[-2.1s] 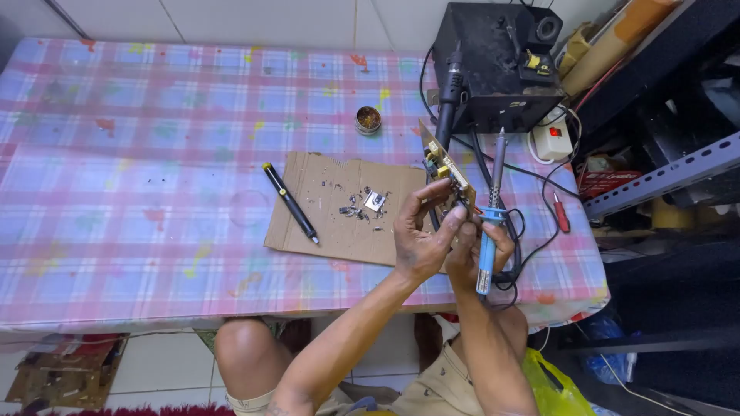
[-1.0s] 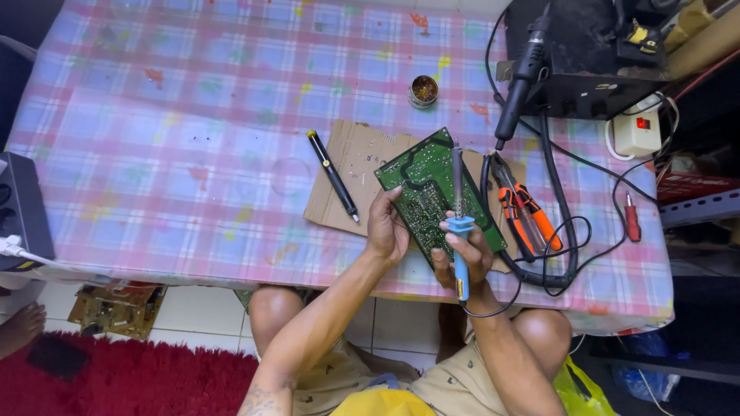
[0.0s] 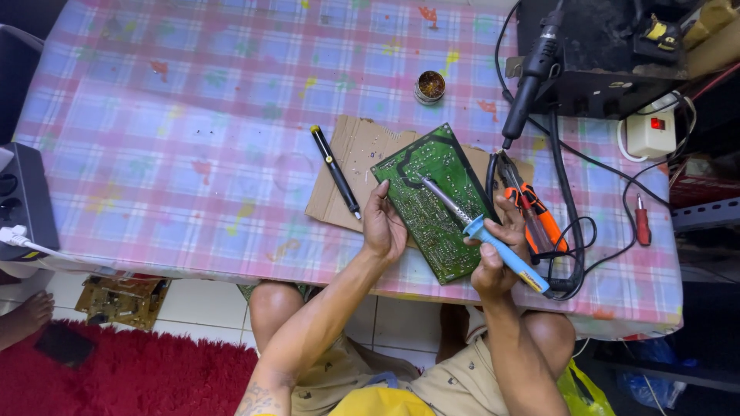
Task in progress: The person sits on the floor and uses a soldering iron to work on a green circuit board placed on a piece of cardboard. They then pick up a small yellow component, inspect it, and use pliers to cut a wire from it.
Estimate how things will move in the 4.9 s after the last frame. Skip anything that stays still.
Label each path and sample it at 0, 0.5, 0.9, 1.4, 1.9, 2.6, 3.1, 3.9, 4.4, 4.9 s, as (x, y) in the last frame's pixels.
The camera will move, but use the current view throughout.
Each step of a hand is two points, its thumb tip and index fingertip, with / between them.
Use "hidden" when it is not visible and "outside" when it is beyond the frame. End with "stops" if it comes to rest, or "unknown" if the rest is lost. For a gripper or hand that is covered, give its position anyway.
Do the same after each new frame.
blue-handled soldering iron: (476, 228) (472, 225) (461, 224) stops
left hand: (381, 184)/(395, 176) (376, 165)/(395, 153) (384, 168)/(394, 156) (385, 166)/(398, 157) (382, 167)/(396, 158) stops
right hand: (487, 243)/(487, 222) (485, 243)/(484, 223) (468, 243)/(470, 222) stops

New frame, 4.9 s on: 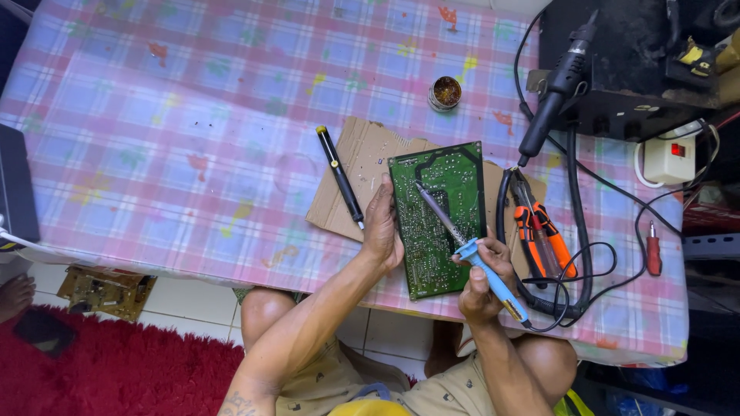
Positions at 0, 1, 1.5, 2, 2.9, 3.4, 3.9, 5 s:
left hand: (390, 177)/(405, 176) (390, 177)/(407, 181) (390, 179)/(408, 181) (387, 174)/(404, 188) (401, 185)/(402, 189) (395, 190)/(396, 192) (398, 189)/(402, 192) (401, 185)/(405, 192)

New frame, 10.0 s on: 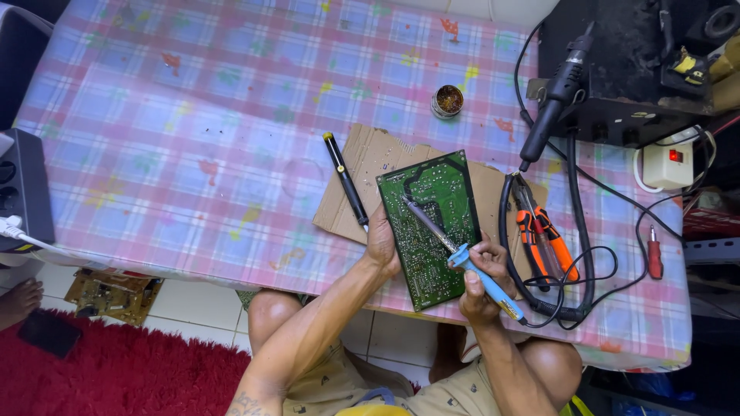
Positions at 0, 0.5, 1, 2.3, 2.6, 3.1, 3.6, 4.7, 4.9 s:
green circuit board: (434, 229) (435, 229) (434, 228) (433, 229) (432, 229) (435, 200) (440, 211) stops
blue-handled soldering iron: (459, 257) (462, 258) (465, 257) (462, 259) (466, 252) (481, 166) (462, 158) (476, 227) (465, 232)
left hand: (401, 190)/(415, 193) (399, 187)/(412, 190) (395, 187)/(409, 192) (402, 189)/(412, 191) (380, 192)/(394, 192) (386, 205)/(392, 204) (382, 249)/(387, 257) (374, 201)/(382, 205) (374, 202)/(382, 206)
right hand: (468, 272)/(469, 255) (472, 276)/(473, 256) (477, 277)/(477, 255) (472, 275)/(474, 255) (474, 274)/(481, 250) (474, 193)/(486, 165) (459, 181)/(463, 151) (490, 251)/(490, 230) (466, 269)/(457, 248)

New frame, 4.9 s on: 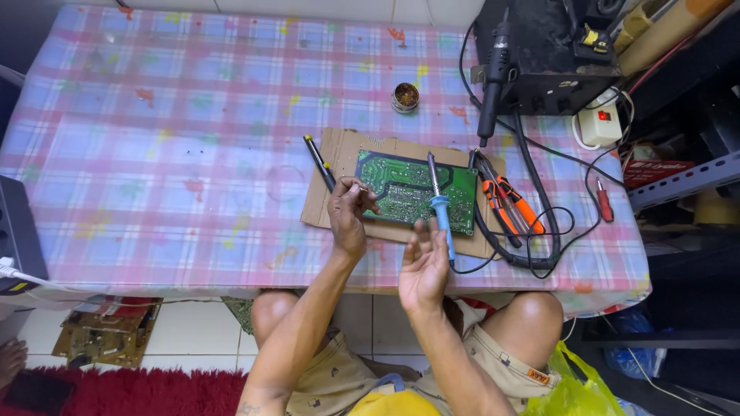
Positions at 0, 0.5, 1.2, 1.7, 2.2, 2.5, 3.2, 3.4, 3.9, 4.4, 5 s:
blue-handled soldering iron: (439, 203) (447, 202) (426, 185) stops
small electronic component with wire leads: (363, 188) (384, 191) (388, 188) (410, 199) (426, 190) (420, 195) (424, 201) (424, 199) (427, 202) (420, 195) (426, 204)
left hand: (355, 186)/(362, 189) (378, 191)/(386, 192) (384, 186)/(394, 187) (406, 196)/(413, 195) (423, 189)/(429, 180) (415, 193)/(422, 183) (426, 206)/(420, 190) (421, 198)/(420, 189) (424, 204)/(419, 189) (412, 195)/(416, 181) (422, 203)/(426, 196)
right hand: (446, 235)/(435, 221) (426, 235)/(442, 210) (424, 208)/(427, 194) (422, 202)/(433, 193) (435, 198)/(432, 191) (424, 199)/(422, 198) (427, 201)/(424, 203) (429, 201)/(425, 204) (435, 201)/(430, 205) (435, 201)/(431, 188) (428, 203)/(428, 204)

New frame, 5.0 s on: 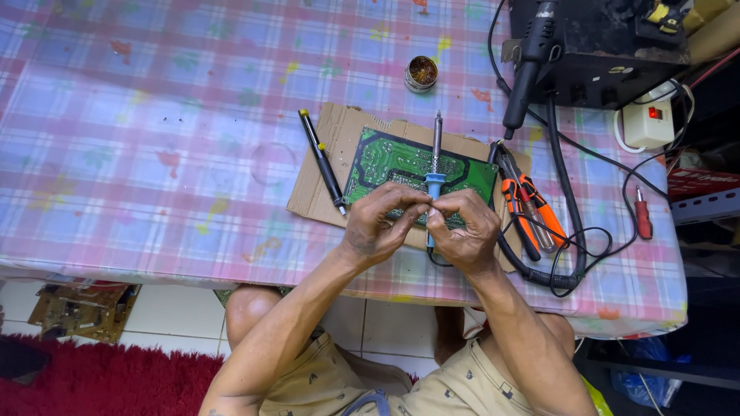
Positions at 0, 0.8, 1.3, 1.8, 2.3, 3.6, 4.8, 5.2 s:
small electronic component with wire leads: (429, 205) (418, 189) (417, 187) (417, 185) (414, 193) (416, 197) (429, 206) (425, 211)
left hand: (424, 203)/(429, 195) (408, 188)/(412, 178) (383, 168)/(382, 160) (414, 189)/(410, 174) (406, 185)/(421, 180) (404, 186)/(418, 187) (424, 206)/(432, 189) (419, 203)/(425, 195)
right hand: (431, 202)/(431, 204) (427, 201)/(422, 195) (433, 210)/(429, 214) (427, 220)/(421, 204) (424, 207)/(421, 207) (421, 205)/(423, 200) (432, 205)/(427, 207) (429, 210)/(426, 216)

